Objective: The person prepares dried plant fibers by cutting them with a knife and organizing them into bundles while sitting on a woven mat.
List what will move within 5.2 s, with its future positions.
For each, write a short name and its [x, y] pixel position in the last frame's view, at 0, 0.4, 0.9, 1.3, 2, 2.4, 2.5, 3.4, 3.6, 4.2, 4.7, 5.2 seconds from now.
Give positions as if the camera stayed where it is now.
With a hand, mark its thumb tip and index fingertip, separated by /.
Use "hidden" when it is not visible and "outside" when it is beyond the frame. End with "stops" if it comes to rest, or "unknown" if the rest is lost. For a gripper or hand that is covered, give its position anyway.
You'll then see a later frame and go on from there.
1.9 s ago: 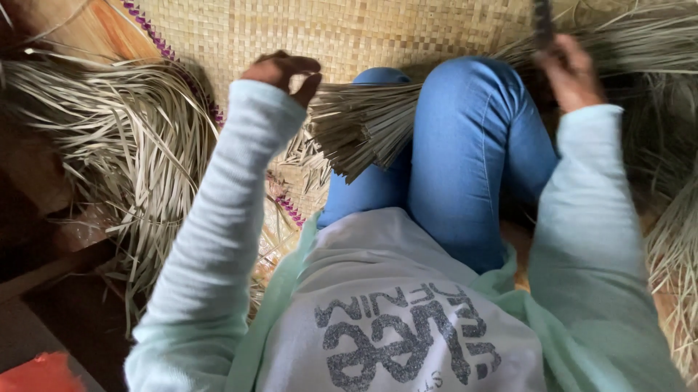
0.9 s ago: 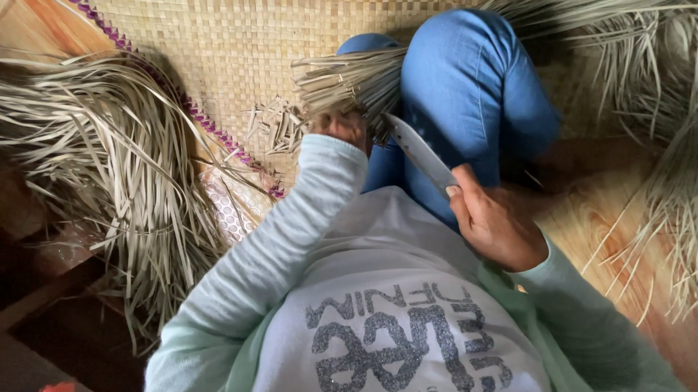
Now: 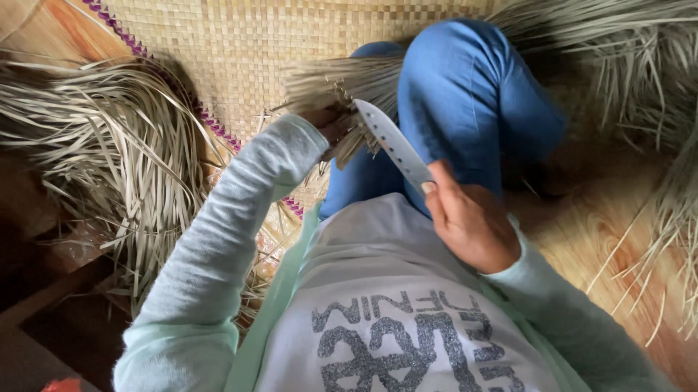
kitchen knife with perforated blade: [401, 152] [392, 159] [364, 136] [353, 128] [351, 123] [348, 119] [351, 130] [374, 147] [377, 161] [450, 161] [407, 165] [386, 151]
left hand: [359, 128]/[363, 121] [353, 123]/[353, 120] [350, 150]/[343, 145] [351, 147]/[347, 151] [359, 149]/[353, 153] [360, 150]/[353, 152] [355, 149]/[347, 152] [375, 152]/[366, 151] [336, 148]/[333, 146] [365, 154]/[352, 146] [370, 146]/[359, 149] [364, 152]/[354, 160]
right hand: [430, 187]/[431, 182] [416, 193]/[417, 176] [388, 173]/[391, 151] [384, 168]/[385, 147] [383, 167]/[378, 147] [377, 162]/[375, 140] [381, 165]/[380, 142] [401, 182]/[401, 170] [407, 188]/[400, 165] [478, 200]/[490, 200] [433, 204]/[433, 178] [413, 187]/[413, 171]

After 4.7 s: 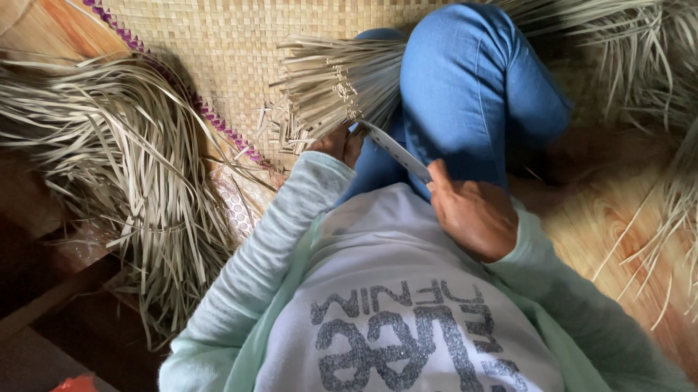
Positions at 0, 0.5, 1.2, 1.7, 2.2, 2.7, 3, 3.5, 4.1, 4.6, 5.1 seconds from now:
kitchen knife with perforated blade: [404, 157] [381, 142] [372, 131] [379, 145] [403, 166] [397, 160] [368, 133] [371, 134] [403, 202] [468, 157] [407, 166]
left hand: [365, 138]/[354, 141] [360, 144]/[351, 153] [372, 156]/[358, 165] [365, 146]/[357, 160] [358, 138]/[357, 155] [366, 147]/[358, 135] [364, 153]/[358, 142] [367, 148]/[360, 158] [288, 160]/[293, 160] [330, 148]/[336, 145] [357, 129]/[342, 122]
right hand: [431, 196]/[431, 170] [411, 179]/[410, 162] [404, 172]/[394, 156] [406, 178]/[403, 164] [436, 208]/[431, 174] [431, 187]/[427, 177] [394, 164]/[392, 150] [396, 163]/[395, 149] [446, 228]/[434, 206] [500, 199]/[515, 197] [438, 209]/[438, 184]

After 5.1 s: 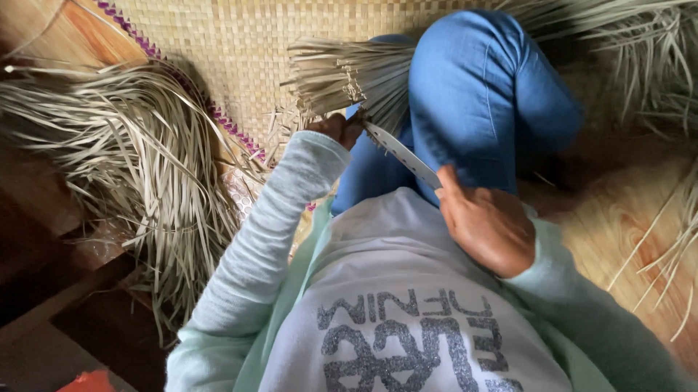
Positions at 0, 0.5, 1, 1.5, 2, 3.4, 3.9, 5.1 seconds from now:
kitchen knife with perforated blade: [409, 159] [393, 148] [383, 139] [375, 133] [369, 120] [484, 139] [428, 144] [394, 147]
left hand: [361, 125]/[347, 119] [360, 135]/[350, 142] [362, 145]/[357, 149] [367, 144]/[359, 151] [367, 149]/[359, 151] [320, 106]/[330, 97] [355, 113]/[347, 100] [361, 130]/[358, 133]
right hand: [440, 201]/[440, 177] [422, 182]/[423, 163] [417, 176]/[406, 159] [398, 163]/[396, 146] [390, 151]/[385, 133] [520, 182]/[536, 185] [457, 185]/[464, 180] [420, 177]/[422, 161]

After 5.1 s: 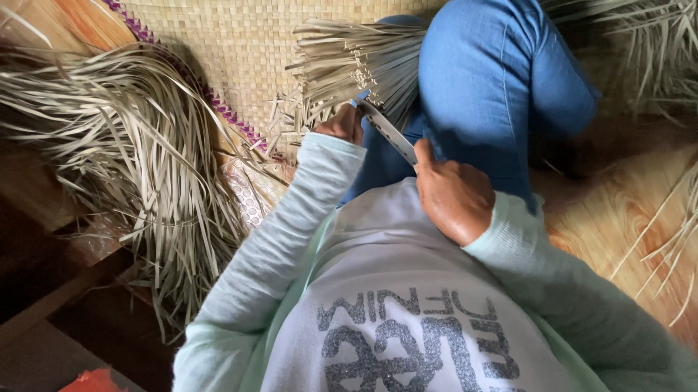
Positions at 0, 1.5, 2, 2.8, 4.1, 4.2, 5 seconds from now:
kitchen knife with perforated blade: [394, 137] [376, 117] [379, 126] [472, 123] [464, 151] [472, 132] [407, 133]
left hand: [359, 119]/[355, 123] [371, 127]/[364, 134] [379, 138]/[370, 148] [339, 85]/[342, 80] [347, 108]/[346, 102] [360, 113]/[359, 109] [368, 95]/[366, 109]
right hand: [422, 170]/[423, 152] [403, 151]/[403, 134] [404, 166]/[400, 153] [495, 163]/[501, 166] [484, 190]/[495, 176] [489, 180]/[502, 150] [433, 171]/[436, 152]

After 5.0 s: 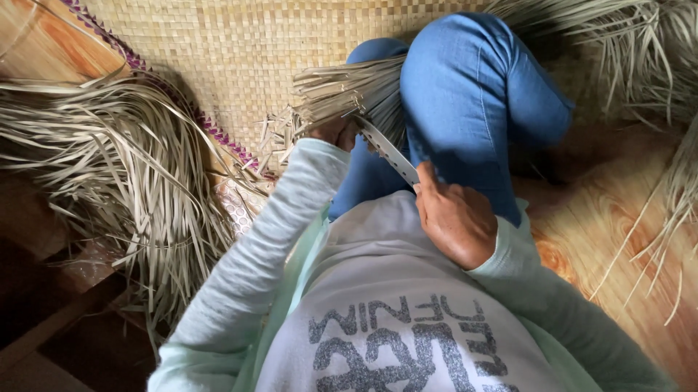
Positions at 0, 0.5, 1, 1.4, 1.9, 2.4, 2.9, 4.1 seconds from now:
kitchen knife with perforated blade: [393, 155] [361, 123] [375, 144] [390, 141] [430, 163] [396, 159] [380, 157] [450, 137]
left hand: [356, 118]/[355, 131] [359, 149]/[355, 140] [359, 143]/[357, 148] [330, 170]/[324, 174] [334, 158]/[339, 158] [356, 141]/[354, 151] [358, 141]/[355, 136] [332, 106]/[328, 94]
right hand: [419, 190]/[421, 172] [388, 162]/[391, 144] [397, 172]/[398, 156] [423, 185]/[422, 164] [462, 204]/[465, 195] [429, 198]/[426, 173] [405, 185]/[405, 164] [476, 179]/[486, 179]

